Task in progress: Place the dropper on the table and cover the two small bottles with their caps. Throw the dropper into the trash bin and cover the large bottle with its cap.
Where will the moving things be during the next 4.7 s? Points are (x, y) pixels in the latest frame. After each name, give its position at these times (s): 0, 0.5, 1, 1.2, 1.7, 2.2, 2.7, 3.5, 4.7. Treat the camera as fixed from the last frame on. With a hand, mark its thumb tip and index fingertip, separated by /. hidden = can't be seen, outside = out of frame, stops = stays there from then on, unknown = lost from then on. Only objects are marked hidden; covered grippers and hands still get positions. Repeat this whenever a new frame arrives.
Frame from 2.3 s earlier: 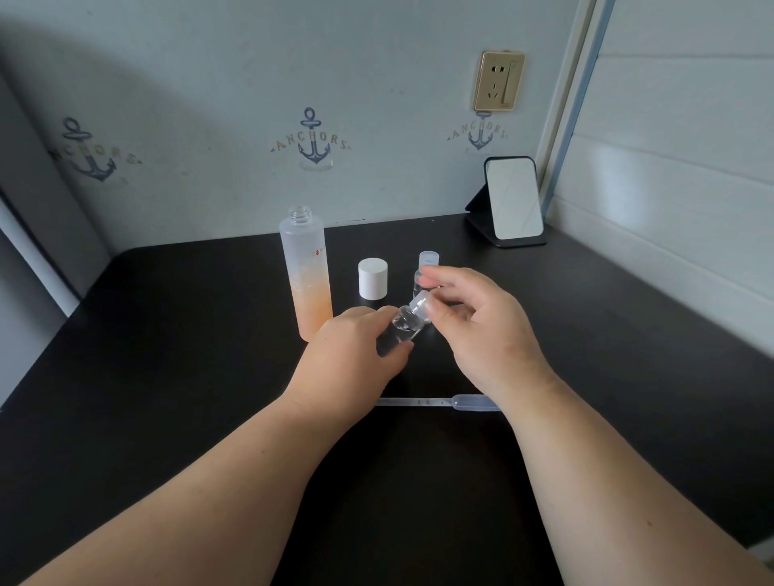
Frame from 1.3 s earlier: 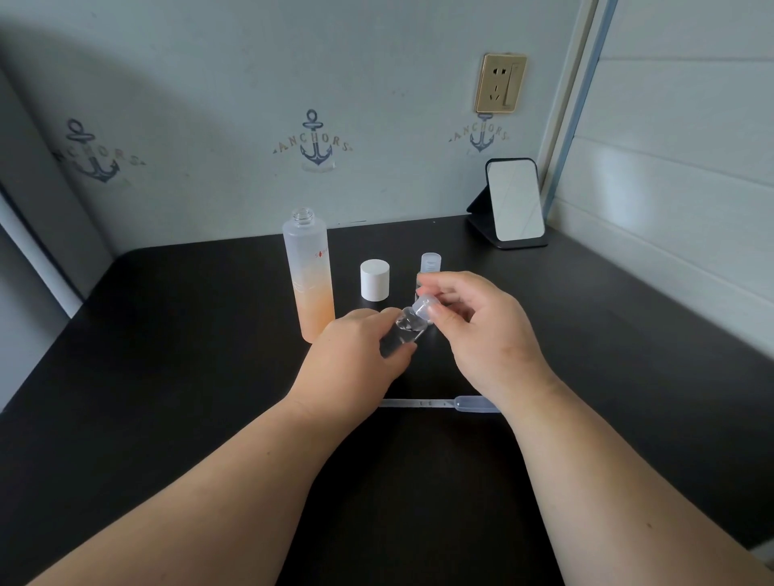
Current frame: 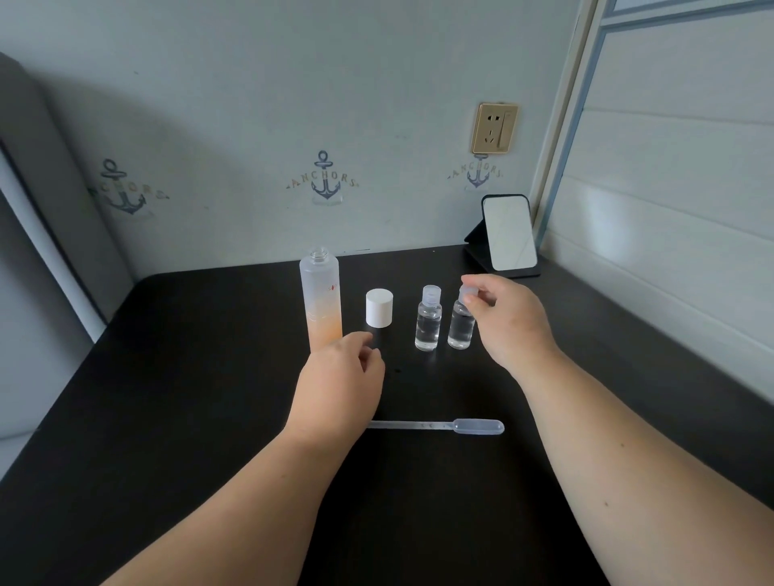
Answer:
clear plastic dropper: (433, 425) (433, 425) (399, 472) (402, 444) (417, 343) (495, 305) outside hidden hidden
left hand: (367, 345)/(366, 328) (337, 350)/(347, 352) (279, 417)/(288, 424) (290, 422)/(300, 432) (291, 400)/(312, 399) (321, 372)/(343, 371) (672, 360)/(704, 369) unknown
right hand: (471, 292)/(462, 275) (416, 397)/(423, 393) (435, 435)/(438, 444) (441, 419)/(440, 432) (436, 393)/(437, 412) (511, 401)/(518, 420) outside unknown

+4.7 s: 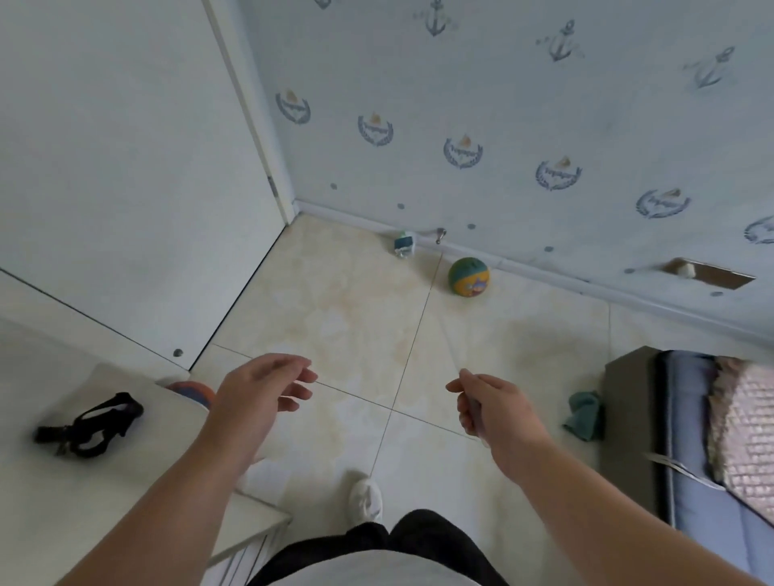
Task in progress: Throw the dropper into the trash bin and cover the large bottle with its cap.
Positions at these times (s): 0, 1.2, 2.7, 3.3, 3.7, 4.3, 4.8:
clear plastic dropper: (458, 365) (288, 140) hidden hidden outside outside hidden
left hand: (296, 364)/(310, 365) (185, 232)/(194, 215) (57, 388)/(40, 378) (31, 449)/(10, 440) (75, 421)/(53, 418) (323, 391)/(295, 390) (487, 521)/(467, 526)
right hand: (458, 374)/(447, 393) (301, 161)/(303, 172) outside outside outside (140, 378)/(142, 376) (263, 519)/(274, 515)

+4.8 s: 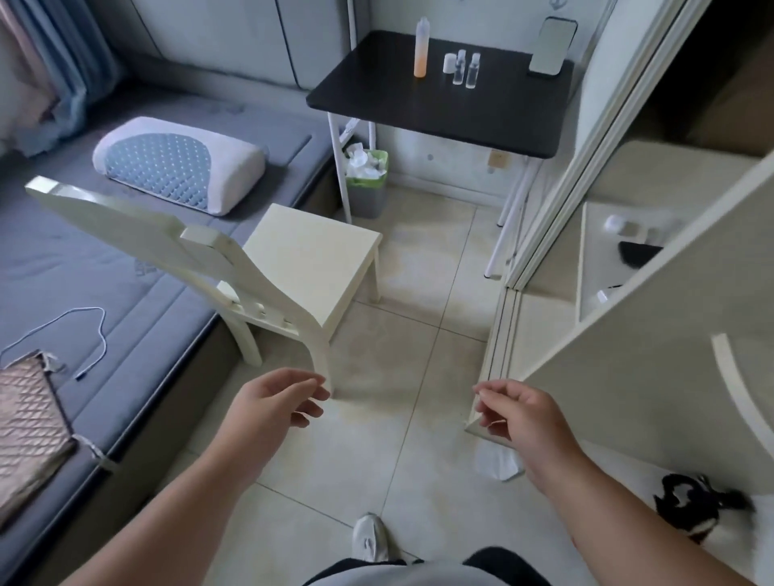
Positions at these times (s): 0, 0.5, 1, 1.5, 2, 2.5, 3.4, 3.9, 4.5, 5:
white cylindrical cap: (450, 63) (450, 63) (450, 63) (450, 63) (450, 63) (450, 63) (447, 60) (446, 23) stops
left hand: (306, 387)/(322, 384) (325, 269)/(336, 268) (348, 175)/(358, 174) (357, 127)/(367, 126) (389, 82)/(397, 78) (394, 47)/(401, 46) (427, 49)/(423, 44) (431, 44)/(427, 38) (437, 43)/(433, 40) (436, 44)/(435, 36)
right hand: (480, 394)/(473, 396) (448, 284)/(442, 284) (447, 200)/(441, 197) (456, 148)/(450, 141) (477, 94)/(471, 90) (470, 52)/(466, 46) (446, 51)/(445, 50) (450, 12)/(446, 8) (451, 8)/outside (453, 11)/(438, 5)

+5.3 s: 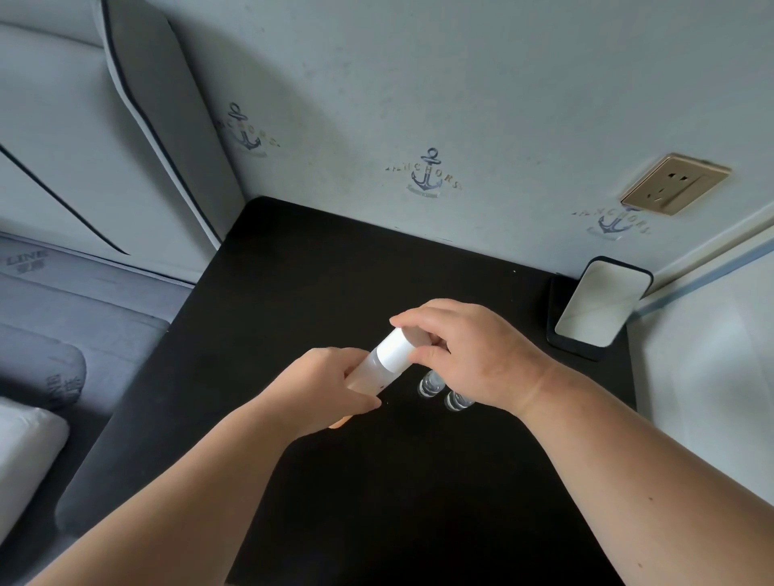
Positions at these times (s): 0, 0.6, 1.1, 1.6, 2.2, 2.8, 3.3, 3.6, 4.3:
tall frosted orange bottle: (366, 379) (375, 365) (391, 367) stops
white cylindrical cap: (402, 347) (415, 328) (429, 329) (432, 328) stops
left hand: (379, 399)/(382, 370) (385, 380)/(380, 355) (403, 382)/(395, 354) (398, 382)/(389, 358) (403, 388)/(393, 361) (403, 385)/(395, 355) (401, 384)/(394, 353) (399, 385)/(391, 360) (400, 380)/(393, 352)
right hand: (414, 346)/(395, 316) (416, 323)/(412, 298) (424, 294)/(434, 316) (420, 334)/(419, 309) (417, 316)/(424, 319) (420, 331)/(420, 304) (429, 334)/(424, 301) (435, 337)/(427, 291) (436, 331)/(425, 292)

